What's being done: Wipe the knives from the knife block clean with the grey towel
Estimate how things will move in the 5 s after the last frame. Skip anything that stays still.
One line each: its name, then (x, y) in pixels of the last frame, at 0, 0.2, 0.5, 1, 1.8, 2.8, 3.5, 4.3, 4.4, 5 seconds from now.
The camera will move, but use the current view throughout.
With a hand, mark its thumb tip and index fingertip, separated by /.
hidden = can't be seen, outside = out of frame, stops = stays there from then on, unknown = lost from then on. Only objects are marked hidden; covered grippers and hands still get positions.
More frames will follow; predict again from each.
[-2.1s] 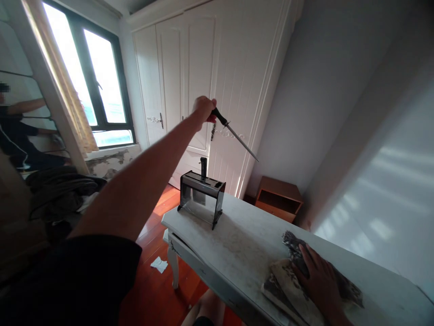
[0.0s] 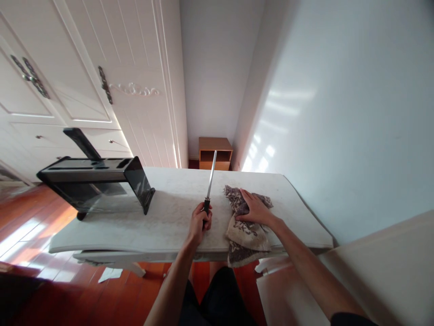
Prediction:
honing steel with black handle: (210, 184) (213, 185) (217, 192) (217, 193) (213, 191) (221, 190) (220, 192) (234, 195) (235, 195) (241, 194)
grey patterned towel: (247, 225) (245, 225) (237, 223) (233, 226) (231, 233) (227, 229) (240, 196) (227, 196) (227, 196) (238, 193)
left hand: (209, 218)/(210, 209) (210, 207)/(210, 212) (204, 204)/(214, 216) (203, 203)/(213, 213) (208, 205)/(208, 214) (211, 211)/(212, 219) (207, 210)/(213, 221) (219, 209)/(219, 223) (220, 209)/(220, 224) (226, 209)/(227, 223)
right hand: (236, 219)/(239, 189) (234, 216)/(241, 188) (235, 211)/(236, 191) (234, 217)/(231, 192) (224, 223)/(214, 204) (226, 228)/(213, 205) (249, 186)/(252, 182) (227, 210)/(226, 204) (227, 207)/(227, 200) (237, 196)/(238, 195)

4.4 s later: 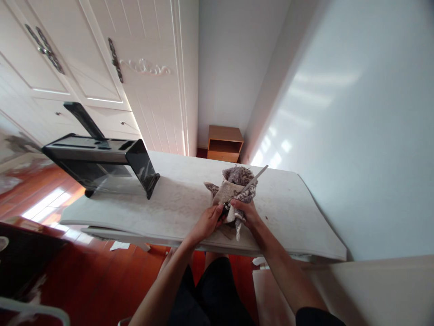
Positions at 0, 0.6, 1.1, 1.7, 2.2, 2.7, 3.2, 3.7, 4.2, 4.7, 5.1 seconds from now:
honing steel with black handle: (242, 190) (248, 190) (240, 189) (248, 190) (250, 195) (239, 204) (231, 206) (224, 207) (219, 206) stops
grey patterned towel: (233, 191) (245, 189) (235, 192) (241, 191) (248, 192) (249, 194) (252, 194) (254, 194) (250, 195) stops
left hand: (224, 203)/(222, 219) (230, 204)/(230, 218) (226, 203)/(226, 216) (232, 212)/(228, 212) (234, 214)/(228, 215) (218, 207)/(218, 217) (217, 214)/(213, 224) (209, 207)/(202, 213) (200, 213)/(199, 210) (196, 212)/(197, 209) (198, 213)/(196, 222)
right hand: (231, 202)/(232, 194) (244, 192)/(244, 191) (231, 207)/(231, 197) (238, 199)/(239, 195) (248, 194)/(247, 192) (250, 194)/(248, 192) (254, 191)/(252, 189) (257, 191)/(255, 188) (263, 186)/(252, 184) (260, 193)/(252, 189) (262, 190)/(252, 187)

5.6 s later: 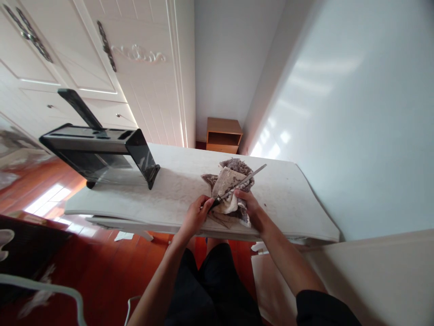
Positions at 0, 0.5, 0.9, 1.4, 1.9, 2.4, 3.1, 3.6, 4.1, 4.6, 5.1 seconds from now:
left hand: (213, 199)/(212, 206) (217, 200)/(215, 203) (223, 208)/(217, 209) (220, 210)/(215, 208) (219, 212)/(216, 212) (219, 206)/(217, 217) (222, 213)/(216, 209) (219, 208)/(222, 217) (221, 209)/(217, 209) (220, 207)/(220, 216) (217, 204)/(218, 216)
right hand: (233, 193)/(231, 187) (224, 198)/(225, 190) (226, 195)/(228, 189) (229, 194)/(227, 193) (228, 205)/(226, 198) (228, 203)/(227, 194) (226, 203)/(228, 195) stops

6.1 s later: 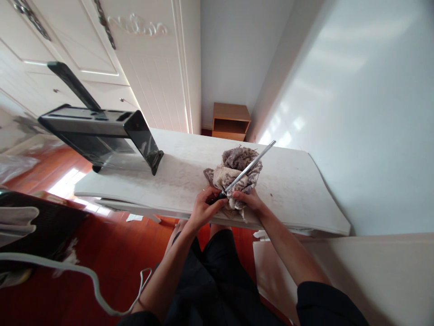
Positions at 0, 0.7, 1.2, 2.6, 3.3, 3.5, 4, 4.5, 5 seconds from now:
honing steel with black handle: (239, 177) (239, 178) (239, 177) (237, 177) (236, 175) (231, 173) (220, 161) (221, 159) (232, 156)
grey patterned towel: (236, 176) (236, 177) (235, 175) (237, 176) (238, 176) (240, 177) (242, 181) (248, 194) (241, 204)
left hand: (226, 200)/(221, 198) (222, 195)/(221, 206) (222, 191)/(219, 197) (226, 197)/(219, 193) (220, 191)/(221, 201) (216, 191)/(220, 199) (220, 184)/(227, 183) (216, 172)/(221, 177) (220, 174)/(230, 177)
right hand: (232, 193)/(230, 185) (230, 192)/(232, 184) (230, 192)/(231, 181) (229, 191)/(234, 178) (231, 188)/(234, 178) (234, 184)/(235, 175) (243, 179)/(238, 176) (250, 185)/(247, 173) (239, 206)/(230, 181)

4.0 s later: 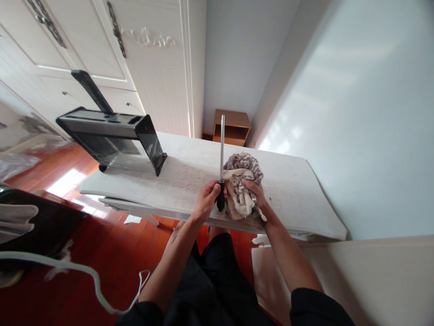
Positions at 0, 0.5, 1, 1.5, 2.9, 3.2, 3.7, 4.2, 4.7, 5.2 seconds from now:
honing steel with black handle: (222, 164) (222, 162) (233, 159) (236, 158) (236, 161) (236, 161) (239, 163) (241, 162) (234, 159) (224, 160)
grey patterned towel: (242, 184) (247, 196) (242, 205) (241, 205) (238, 203) (239, 203) (239, 202) (239, 200) (239, 200) (241, 186)
left hand: (221, 185)/(228, 184) (218, 173)/(223, 179) (222, 175)/(231, 180) (229, 181)/(229, 190) (231, 181)/(231, 174) (226, 183)/(229, 173) (228, 184)/(231, 175) (227, 185)/(229, 181) (224, 181)/(225, 181) (222, 180)/(220, 181)
right hand: (244, 181)/(239, 179) (249, 188)/(247, 176) (239, 207)/(231, 183) (237, 208)/(234, 180) (235, 194)/(231, 180) (234, 196)/(230, 181) (234, 194)/(231, 182) (236, 192)/(235, 182) (236, 190)/(235, 179) (247, 174)/(246, 164)

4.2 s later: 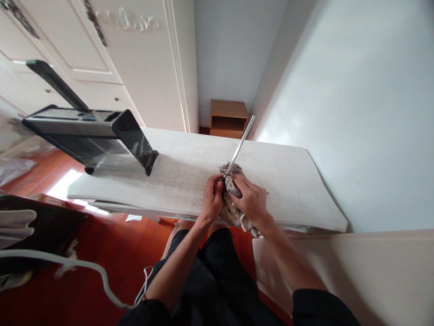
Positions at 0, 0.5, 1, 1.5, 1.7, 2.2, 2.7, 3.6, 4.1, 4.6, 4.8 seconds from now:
honing steel with black handle: (235, 158) (227, 154) (217, 156) (205, 158) (192, 159) (192, 163) (202, 160) (212, 156) (215, 157) stops
grey patterned towel: (235, 197) (234, 198) (237, 182) (236, 184) (236, 184) (244, 181) (237, 184) (242, 188) (244, 184) stops
left hand: (221, 182)/(223, 178) (217, 180)/(219, 178) (215, 178)/(214, 178) (206, 179)/(207, 179) (197, 179)/(198, 181) (196, 176)/(197, 181) (204, 175)/(204, 179) (210, 175)/(213, 180) (214, 176)/(214, 181) (211, 178)/(216, 184) (214, 179)/(215, 182)
right hand: (231, 189)/(230, 179) (232, 187)/(230, 175) (242, 170)/(242, 158) (237, 171)/(234, 165) (241, 169)/(240, 163) (253, 163)/(253, 155) (233, 175)/(232, 155) (219, 176)/(219, 176) (218, 184)/(213, 179) stops

